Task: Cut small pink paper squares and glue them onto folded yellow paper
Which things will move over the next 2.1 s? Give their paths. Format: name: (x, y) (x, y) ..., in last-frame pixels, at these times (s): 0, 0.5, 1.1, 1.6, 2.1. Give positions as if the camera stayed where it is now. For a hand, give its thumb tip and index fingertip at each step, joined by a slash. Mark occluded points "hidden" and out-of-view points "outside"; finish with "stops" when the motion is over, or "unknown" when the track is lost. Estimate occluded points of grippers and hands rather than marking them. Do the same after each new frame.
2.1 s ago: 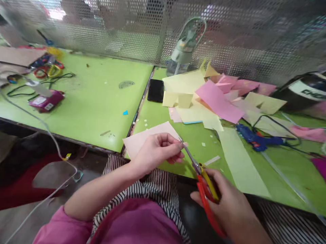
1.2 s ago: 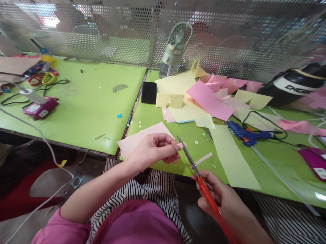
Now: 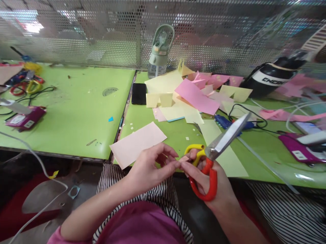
red and yellow scissors: (209, 156) (207, 162) (201, 170) (200, 167) (199, 164)
small pink paper piece: (182, 160) (179, 164) (168, 130) (180, 131) (181, 133)
left hand: (180, 164)/(176, 160) (177, 166)/(174, 164) (171, 129)/(163, 135) (182, 131)/(174, 135) (182, 134)/(177, 137)
right hand: (180, 161)/(189, 157) (180, 159)/(190, 158) (196, 192)/(196, 168) unknown

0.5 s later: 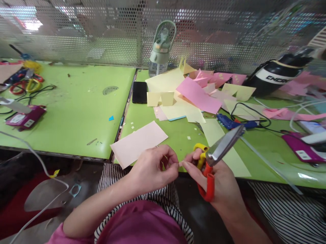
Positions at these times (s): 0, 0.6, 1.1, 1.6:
red and yellow scissors: (209, 163) (203, 170) (202, 167) (201, 165)
small pink paper piece: (181, 164) (170, 129) (182, 131) (183, 133)
left hand: (178, 166)/(176, 164) (173, 129)/(164, 135) (183, 131)/(176, 135) (184, 134)/(179, 136)
right hand: (182, 159)/(192, 158) (198, 192)/(198, 168) unknown

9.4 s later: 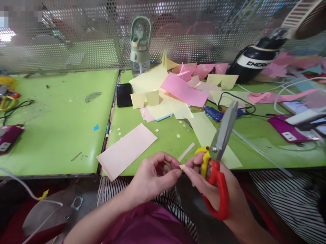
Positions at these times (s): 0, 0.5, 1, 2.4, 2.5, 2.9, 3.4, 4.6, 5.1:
red and yellow scissors: (214, 159) (199, 177) (195, 180) stops
small pink paper piece: (182, 167) (169, 151) (172, 150) (173, 152) (173, 152) (173, 151) stops
left hand: (182, 170)/(179, 169) (170, 149)/(165, 154) (175, 149)/(167, 153) (176, 151)/(169, 154) (176, 150)/(169, 154) (177, 150)/(171, 154) (179, 149)/(171, 154) (178, 147)/(171, 151) (178, 146)/(171, 152)
right hand: (183, 164)/(195, 164) (187, 195)/(190, 180) (192, 201)/(187, 187) (192, 193)/(190, 193) unknown

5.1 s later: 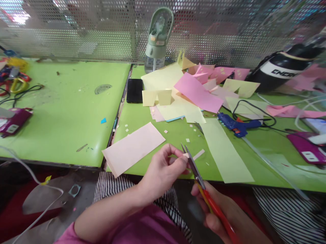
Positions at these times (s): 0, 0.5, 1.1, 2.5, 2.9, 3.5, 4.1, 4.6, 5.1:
red and yellow scissors: (204, 188) (203, 188) (203, 187) hidden (233, 140) (241, 137) stops
small pink paper piece: (186, 155) (186, 156) (186, 156) (179, 128) hidden hidden hidden hidden hidden
pale pink paper sheet: (133, 148) (133, 148) (133, 148) (136, 137) (141, 138) (138, 135) stops
left hand: (192, 153)/(182, 158) (192, 154)/(182, 158) (190, 153)/(182, 157) (177, 129)/(177, 130) (171, 124)/(169, 126) (126, 135)/(121, 123) (123, 138)/(123, 128) (133, 132)/(135, 126) (142, 94)/(144, 93)

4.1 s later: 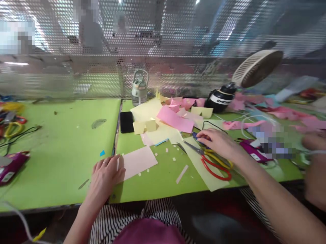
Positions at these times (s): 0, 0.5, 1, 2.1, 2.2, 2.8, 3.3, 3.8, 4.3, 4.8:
left hand: (119, 166)/(119, 156) (128, 160)/(129, 154) (132, 126)/(133, 124) (142, 141)/(142, 142) (141, 144)/(140, 144) (141, 145)/(141, 144) (155, 154)/(160, 154) (154, 150)/(158, 151) (143, 133)/(145, 133) (138, 129)/(134, 122)
right hand: (199, 138)/(198, 139) (195, 140)/(194, 138) (169, 147)/(167, 148) (167, 143)/(169, 145) (165, 147)/(166, 149) (170, 151)/(169, 154) (168, 149)/(167, 153) (169, 152)/(169, 151) (191, 143)/(192, 143) (201, 144)/(200, 148)

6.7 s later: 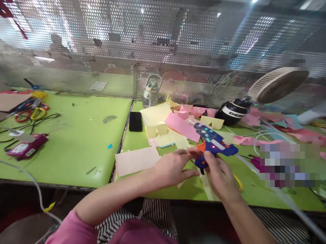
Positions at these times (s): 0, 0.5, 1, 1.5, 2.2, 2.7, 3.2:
blue hot glue gun: (211, 142) (197, 141) (190, 140) (169, 139) (164, 137) stops
left hand: (192, 167)/(188, 161) (149, 133)/(148, 129) (149, 130)/(151, 129) (153, 132)/(154, 125) (152, 134)/(155, 123) stops
right hand: (203, 150)/(192, 151) (192, 152)/(194, 158) (194, 153)/(186, 148) (174, 153)/(171, 152) (170, 152)/(169, 152) stops

